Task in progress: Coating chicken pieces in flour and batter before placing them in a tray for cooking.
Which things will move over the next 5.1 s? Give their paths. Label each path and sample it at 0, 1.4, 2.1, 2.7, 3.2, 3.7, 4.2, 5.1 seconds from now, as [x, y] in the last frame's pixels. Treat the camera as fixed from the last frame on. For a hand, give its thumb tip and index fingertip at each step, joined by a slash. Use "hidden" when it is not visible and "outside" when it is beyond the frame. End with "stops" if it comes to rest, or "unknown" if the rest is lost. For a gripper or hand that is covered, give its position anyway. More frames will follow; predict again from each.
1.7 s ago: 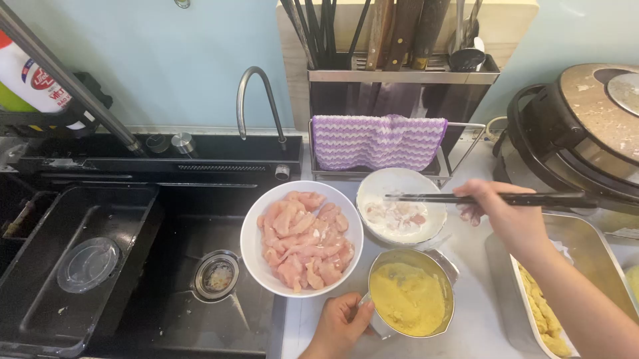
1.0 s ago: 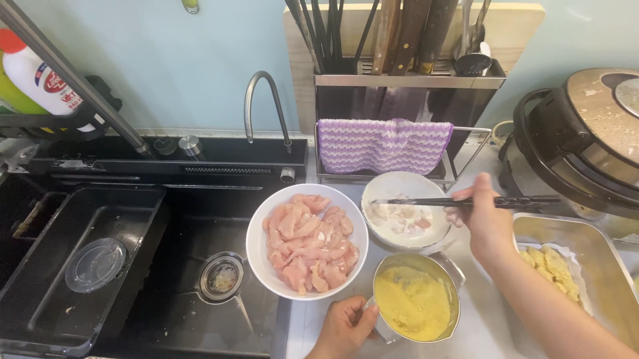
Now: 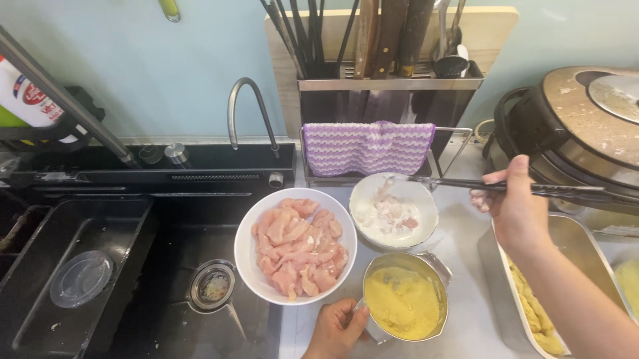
pair of black chopsticks: [504, 186] [507, 272] [393, 162] [384, 160] stops
chicken strip: [385, 187] [399, 294] [399, 291] [399, 291] hidden hidden hidden hidden
right hand: [525, 159]/[494, 180] [472, 272]/[464, 283] [372, 165]/[387, 184] [404, 317]/[416, 323] [399, 300]/[388, 265] [397, 302]/[377, 286] [391, 301]/[376, 271] [391, 303]/[377, 287]

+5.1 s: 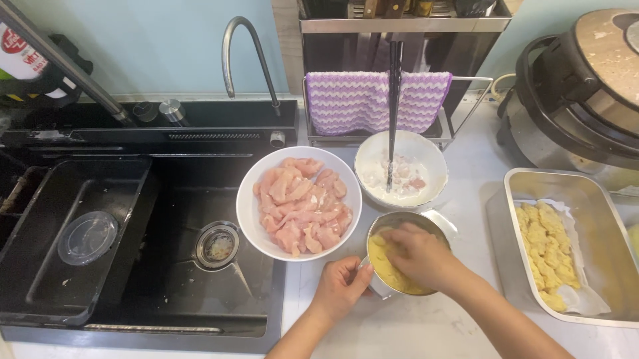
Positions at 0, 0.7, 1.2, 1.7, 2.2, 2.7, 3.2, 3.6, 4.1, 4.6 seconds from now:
pair of black chopsticks: [393, 115] [393, 115] [393, 115] [393, 115] [393, 115] [393, 115] [393, 115] [417, 129] [440, 186] [482, 157]
chicken strip: hidden hidden hidden [404, 246] [445, 240] [564, 293] [569, 297] stops
left hand: [372, 272]/[367, 286] [373, 273]/[369, 287] [373, 273]/[369, 287] [373, 273]/[370, 285] [369, 272]/[370, 279] [372, 271]/[377, 275] [374, 271]/[377, 273] [371, 272]/[375, 274] [371, 272]/[367, 284] [371, 274]/[365, 286]
right hand: [396, 262]/[383, 247] [397, 263]/[382, 249] [398, 254]/[383, 238] [406, 231]/[382, 224] [453, 246]/[437, 234] [584, 292]/[562, 285] [469, 130]/[464, 136] [391, 113]/[406, 143] [402, 194]/[404, 187] [451, 157]/[446, 157]

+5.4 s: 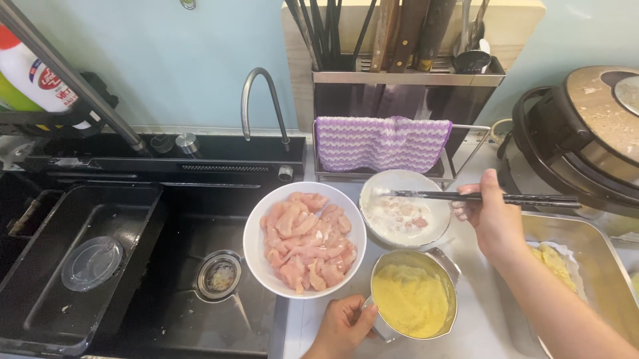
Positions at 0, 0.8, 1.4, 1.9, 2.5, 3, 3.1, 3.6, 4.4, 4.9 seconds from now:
pair of black chopsticks: [484, 197] [548, 202] [557, 200] [572, 217] [511, 219] [397, 158] stops
chicken strip: [380, 194] [431, 189] [422, 185] [422, 209] [401, 286] [401, 286] [401, 286] hidden hidden hidden
left hand: [375, 312]/[377, 318] [377, 311]/[372, 323] [378, 312]/[376, 322] [378, 311]/[382, 319] [377, 311]/[375, 321] [376, 309]/[372, 319] [376, 310]/[373, 321] [374, 311]/[374, 322] [375, 313]/[366, 329] [375, 314]/[365, 328]
right hand: [492, 173]/[465, 192] [553, 171]/[516, 194] [564, 170]/[521, 193] [619, 187]/[593, 199] [500, 198]/[481, 220] [385, 166]/[404, 179] [401, 182]/[414, 177] [402, 325]/[396, 325] [401, 307]/[388, 280] [402, 299]/[386, 279]

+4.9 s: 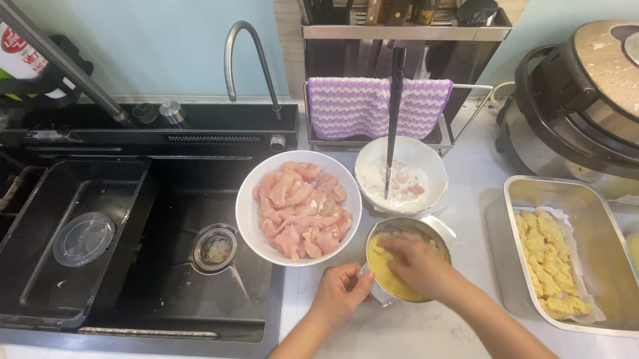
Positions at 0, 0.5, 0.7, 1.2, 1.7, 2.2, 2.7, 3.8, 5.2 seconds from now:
pair of black chopsticks: [392, 122] [392, 122] [392, 122] [392, 122] [392, 122] [392, 122] [392, 122] [392, 122] [491, 155]
chicken strip: hidden hidden hidden hidden hidden [397, 261] [405, 246] [565, 258] hidden
left hand: [371, 279]/[361, 293] [373, 280]/[362, 295] [373, 281]/[362, 296] [373, 280]/[368, 294] [372, 280]/[363, 293] [374, 281]/[367, 294] [374, 281]/[367, 293] [365, 280]/[368, 280] [376, 280]/[371, 290]
right hand: [398, 265]/[381, 247] [395, 266]/[384, 240] [392, 268]/[383, 245] [399, 267]/[384, 251] [394, 264]/[383, 245] [399, 262]/[389, 240] [411, 234]/[389, 229] [576, 239]/[562, 233] [453, 143]/[449, 164]

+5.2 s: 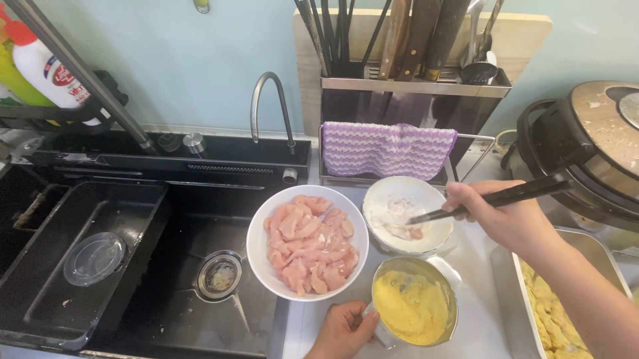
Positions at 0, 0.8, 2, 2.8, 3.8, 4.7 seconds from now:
pair of black chopsticks: [489, 200] [474, 239] [503, 239] [559, 211] [575, 216] [508, 287]
chicken strip: [413, 231] [405, 232] [407, 243] [440, 203] [434, 198] [407, 298]
right hand: [451, 190]/[447, 209] [444, 232]/[440, 239] [492, 215]/[470, 239] [550, 179]/[520, 206] [568, 184]/[530, 211] [480, 273]/[467, 286]

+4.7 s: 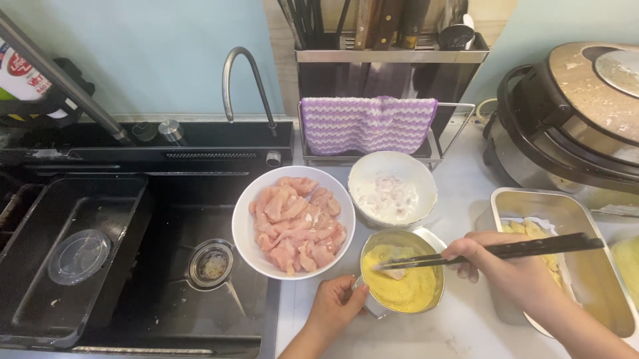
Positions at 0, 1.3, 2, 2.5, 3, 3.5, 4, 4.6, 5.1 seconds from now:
pair of black chopsticks: [489, 253] [391, 139] stops
chicken strip: [393, 271] [384, 263] hidden hidden hidden hidden hidden [378, 259] [380, 271]
right hand: [463, 241]/[451, 255] [393, 286]/[396, 295] [393, 282]/[381, 252] [392, 279]/[379, 255] [387, 279]/[380, 256] [391, 280]/[379, 264] [391, 277]/[378, 258] stops

